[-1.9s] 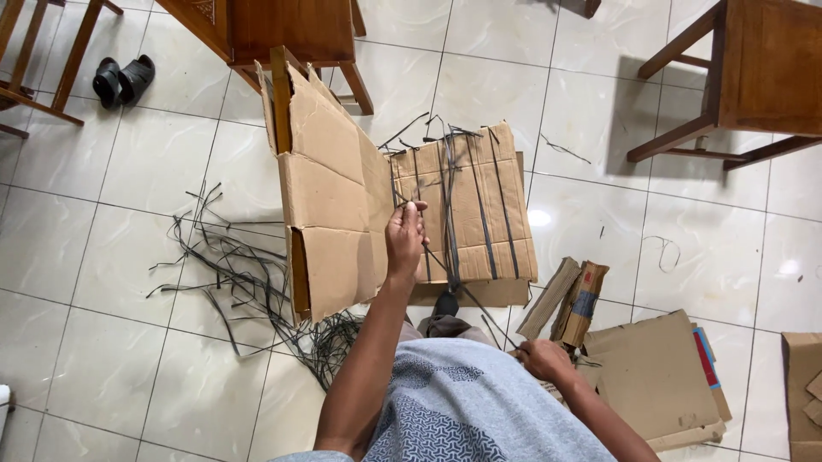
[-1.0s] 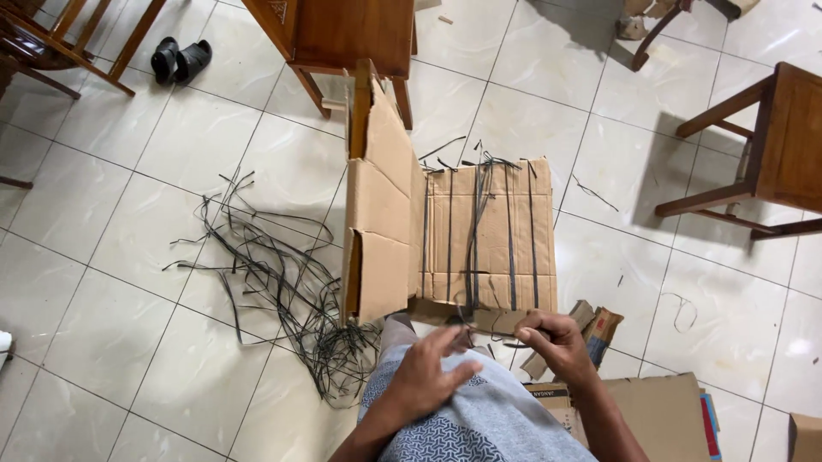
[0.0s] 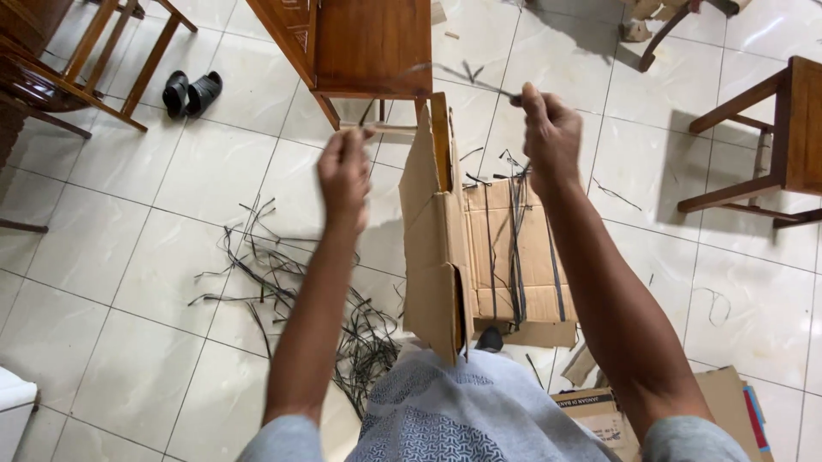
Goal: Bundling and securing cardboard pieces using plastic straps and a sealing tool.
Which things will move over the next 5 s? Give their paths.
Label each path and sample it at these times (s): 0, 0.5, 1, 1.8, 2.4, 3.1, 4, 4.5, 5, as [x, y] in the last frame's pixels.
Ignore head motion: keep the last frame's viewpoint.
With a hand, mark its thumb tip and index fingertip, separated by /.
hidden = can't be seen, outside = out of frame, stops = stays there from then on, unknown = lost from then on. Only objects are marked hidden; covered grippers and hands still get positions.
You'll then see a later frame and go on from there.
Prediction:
black plastic strap: [437, 69] [444, 127] [444, 152] [457, 260] [453, 337] [454, 347] stops
left hand: [353, 131]/[368, 136] [416, 170]/[422, 175] [424, 201]/[431, 204] [425, 317]/[428, 316] [451, 353]/[455, 352] [457, 364]/[460, 362] [446, 380]/[453, 379] [448, 364]/[455, 372] [447, 355]/[456, 357]
right hand: [527, 88]/[516, 101] [469, 160]/[465, 148] [464, 202]/[461, 195] [470, 333]/[464, 322] [461, 393]/[454, 383] [463, 432]/[462, 431] [450, 365]/[454, 365] [464, 424]/[467, 426] outside

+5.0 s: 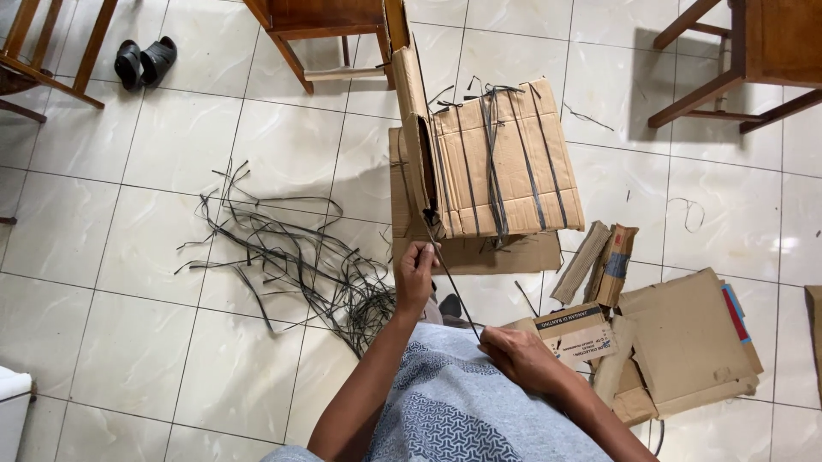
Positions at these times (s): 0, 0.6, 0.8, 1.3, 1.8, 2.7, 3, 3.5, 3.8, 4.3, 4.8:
black plastic strap: [433, 239] [438, 238] [439, 240] [442, 244] [441, 246] [433, 227] [434, 223] [432, 231] [430, 246] [426, 249] [422, 256]
left hand: [430, 248]/[439, 251] [430, 237]/[437, 240] [431, 234]/[437, 237] [435, 233]/[441, 235] [436, 232]/[441, 238] [427, 248]/[434, 249] [431, 257]/[435, 256] [415, 243]/[422, 254] [412, 242]/[428, 245] [407, 244]/[429, 262] [427, 284]/[427, 277]
right hand: [480, 350]/[492, 354] [515, 376]/[530, 380] [529, 386]/[539, 392] [553, 407]/[561, 417] [484, 304]/[481, 287] [438, 250]/[436, 246] [439, 245]/[435, 245] [435, 252]/[439, 252] [435, 261]/[439, 264] [432, 261]/[433, 275] [429, 270]/[432, 280]

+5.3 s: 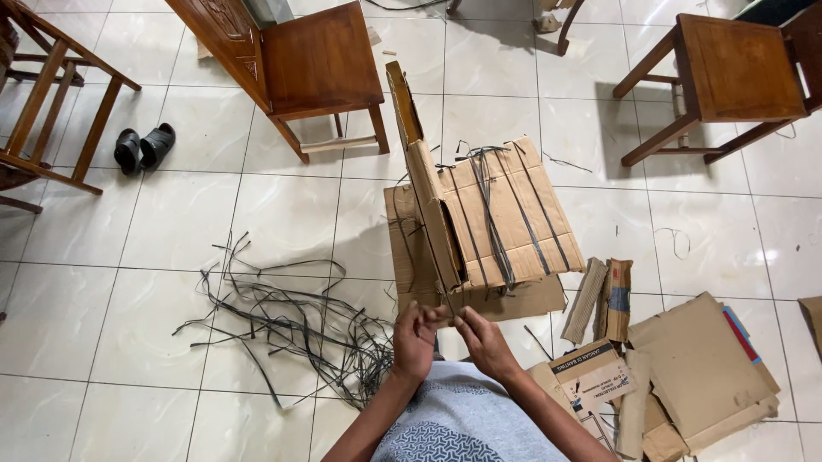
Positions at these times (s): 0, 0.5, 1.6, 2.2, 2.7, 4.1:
black plastic strap: [448, 305] [446, 300] [450, 286] [451, 288] [451, 290] [446, 293]
left hand: [415, 305]/[427, 315] [394, 269]/[399, 292] [442, 294]/[434, 279] [438, 294]/[435, 286] [438, 287]/[437, 284] [436, 292]/[442, 298]
right hand: [456, 321]/[458, 334] [473, 312]/[465, 306] [465, 296]/[458, 292] [459, 294]/[452, 295] [463, 298]/[456, 301] [451, 299]/[447, 295]

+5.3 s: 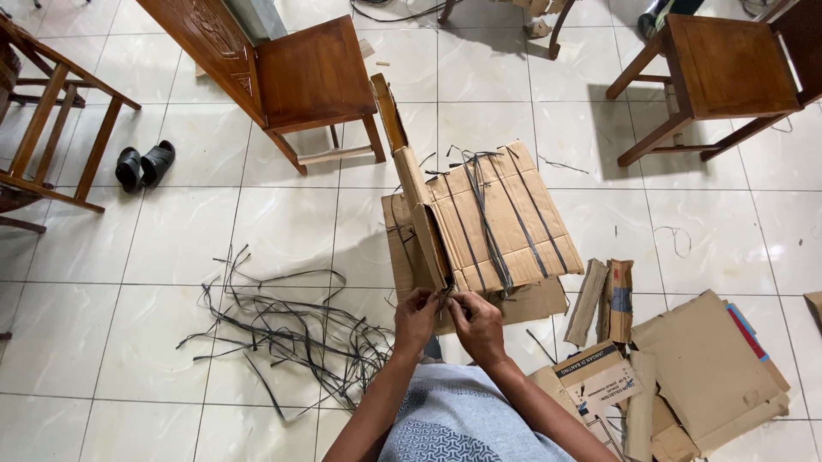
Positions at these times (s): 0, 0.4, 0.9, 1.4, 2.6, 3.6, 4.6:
black plastic strap: [446, 294] [447, 294] [448, 299] [447, 299] [441, 300] [451, 297] [404, 212]
left hand: [438, 296]/[441, 290] [441, 295]/[445, 294] [441, 305]/[443, 300] [440, 303]/[442, 300] [425, 269]/[425, 271] [451, 298]/[448, 307] [431, 350]/[420, 337]
right hand: [448, 299]/[446, 299] [452, 297]/[453, 294] [451, 309]/[449, 302] [446, 307]/[446, 305] [469, 329]/[459, 321] [483, 344]/[482, 338] [520, 374]/[516, 372]

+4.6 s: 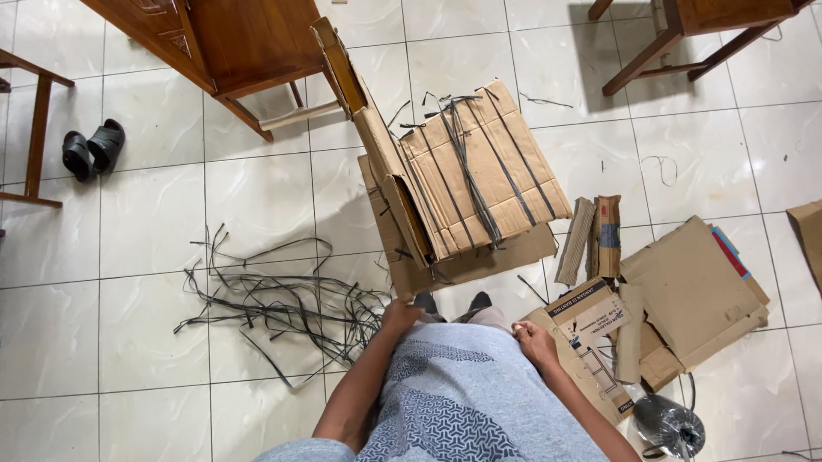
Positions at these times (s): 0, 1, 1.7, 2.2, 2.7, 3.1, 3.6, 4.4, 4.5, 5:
black plastic strap: hidden hidden [478, 182] [479, 184] [470, 241] [487, 259] [469, 222] [532, 232] [533, 230] [521, 193]
bunch of loose black straps: [469, 177] [469, 177] [469, 177] [469, 177] [469, 177] [469, 177] [472, 193] [472, 179] [471, 180] [458, 179]
left hand: [425, 313]/[413, 301] [414, 330]/[413, 325] [456, 357]/[452, 355] [465, 373]/[462, 372] [464, 319]/[464, 313] [483, 253]/[494, 254] [471, 216]/[482, 208] [477, 219]/[485, 216] [481, 214]/[487, 212] [493, 177]/[494, 178]
right hand: [515, 328]/[511, 325] [517, 316]/[515, 318] [494, 222]/[496, 224] [493, 220]/[490, 218] [495, 247]/[484, 237] [510, 296]/[507, 291] [525, 249]/[519, 252] [527, 166]/[513, 162] [528, 163]/[512, 157] [528, 170]/[510, 166]

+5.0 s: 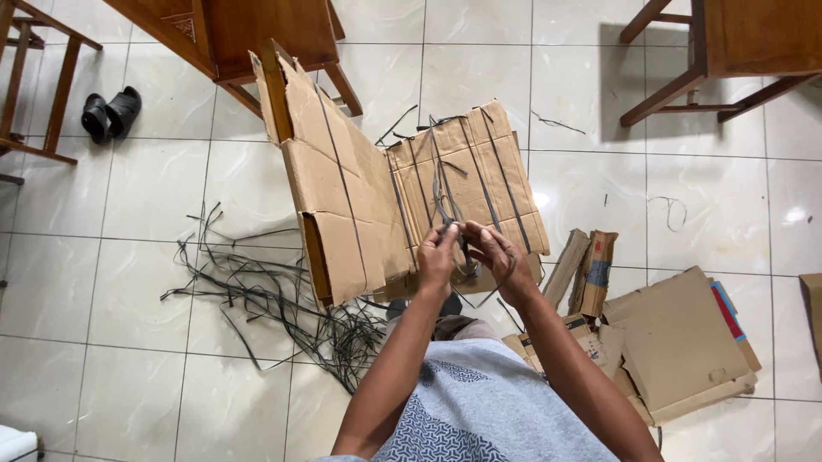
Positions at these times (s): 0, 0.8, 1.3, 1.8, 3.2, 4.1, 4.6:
black plastic strap: [478, 250] [474, 267] [487, 309] [482, 306] [373, 240] [352, 120] [381, 170]
left hand: [454, 227]/[456, 228] [411, 236]/[423, 232] [406, 282]/[429, 279] [428, 308]/[448, 301] [326, 260]/[337, 263] [310, 143]/[317, 154] [331, 214]/[337, 219]
right hand: [485, 230]/[472, 219] [551, 264]/[538, 264] [580, 297]/[560, 297] [536, 308]/[533, 305] [418, 226]/[414, 228] [385, 145]/[387, 151] [402, 206]/[398, 209]

